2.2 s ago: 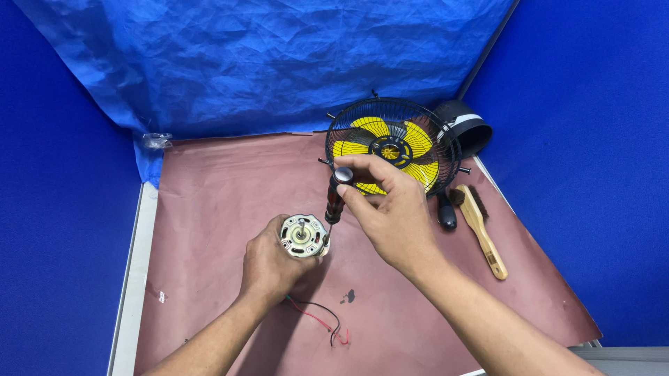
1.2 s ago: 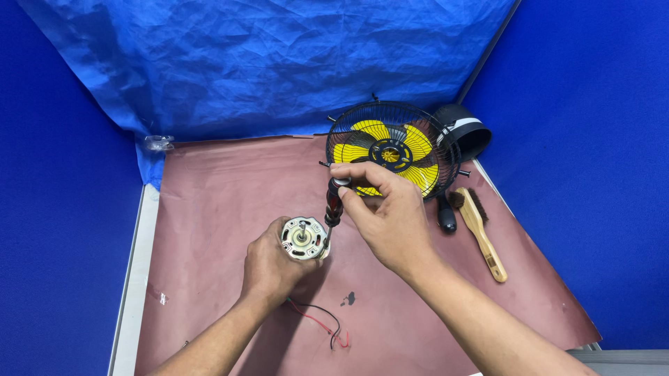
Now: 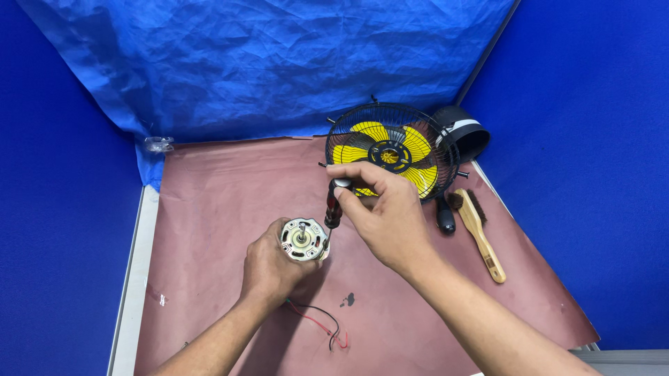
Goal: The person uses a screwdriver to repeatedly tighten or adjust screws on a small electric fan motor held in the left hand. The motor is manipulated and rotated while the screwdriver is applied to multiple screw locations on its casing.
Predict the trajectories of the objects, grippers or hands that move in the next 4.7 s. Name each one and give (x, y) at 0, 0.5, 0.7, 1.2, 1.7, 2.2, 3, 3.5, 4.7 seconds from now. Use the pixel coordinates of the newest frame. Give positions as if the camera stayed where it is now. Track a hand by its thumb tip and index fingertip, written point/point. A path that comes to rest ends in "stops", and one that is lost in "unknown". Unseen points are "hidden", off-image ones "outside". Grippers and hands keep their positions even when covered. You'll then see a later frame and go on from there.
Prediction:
black and red screwdriver: (333, 209) (334, 218) (335, 213) (337, 207) (335, 212) (335, 217) (330, 216) (356, 200) (365, 284)
left hand: (320, 259)/(299, 229) (320, 260)/(300, 230) (320, 261)/(301, 230) (320, 261)/(300, 230) (319, 260)/(300, 230) (319, 261)/(300, 229) (318, 266)/(300, 236) (311, 275)/(295, 218) (315, 279)/(281, 222)
right hand: (335, 192)/(327, 173) (328, 204)/(332, 185) (335, 196)/(330, 176) (338, 188)/(332, 169) (334, 196)/(333, 177) (329, 201)/(330, 186) (330, 206)/(326, 174) (358, 180)/(353, 146) (339, 256)/(329, 228)

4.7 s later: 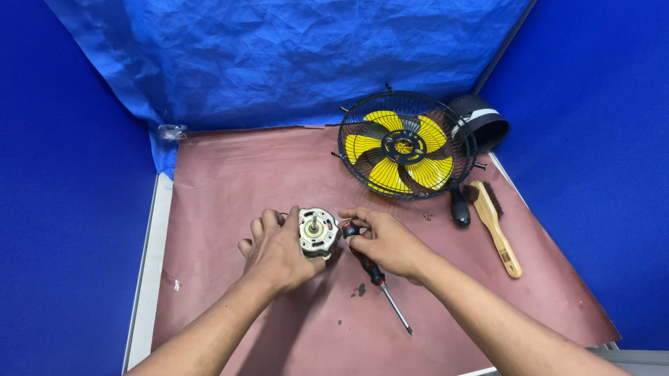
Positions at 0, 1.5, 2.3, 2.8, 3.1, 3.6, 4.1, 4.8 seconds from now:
black and red screwdriver: (374, 273) (350, 197) stops
left hand: (325, 266)/(292, 209) (324, 258)/(302, 217) stops
right hand: (349, 245)/(340, 216) (352, 181)/(357, 154) (350, 184)/(354, 155) stops

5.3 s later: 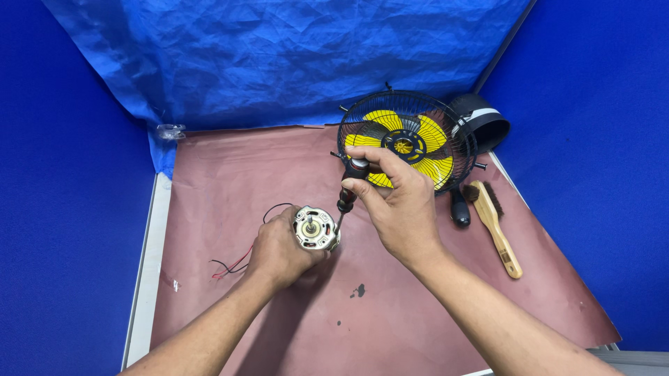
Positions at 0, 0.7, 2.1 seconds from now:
right hand: (349, 182)/(351, 153) (337, 193)/(337, 165) (337, 187)/(342, 164)

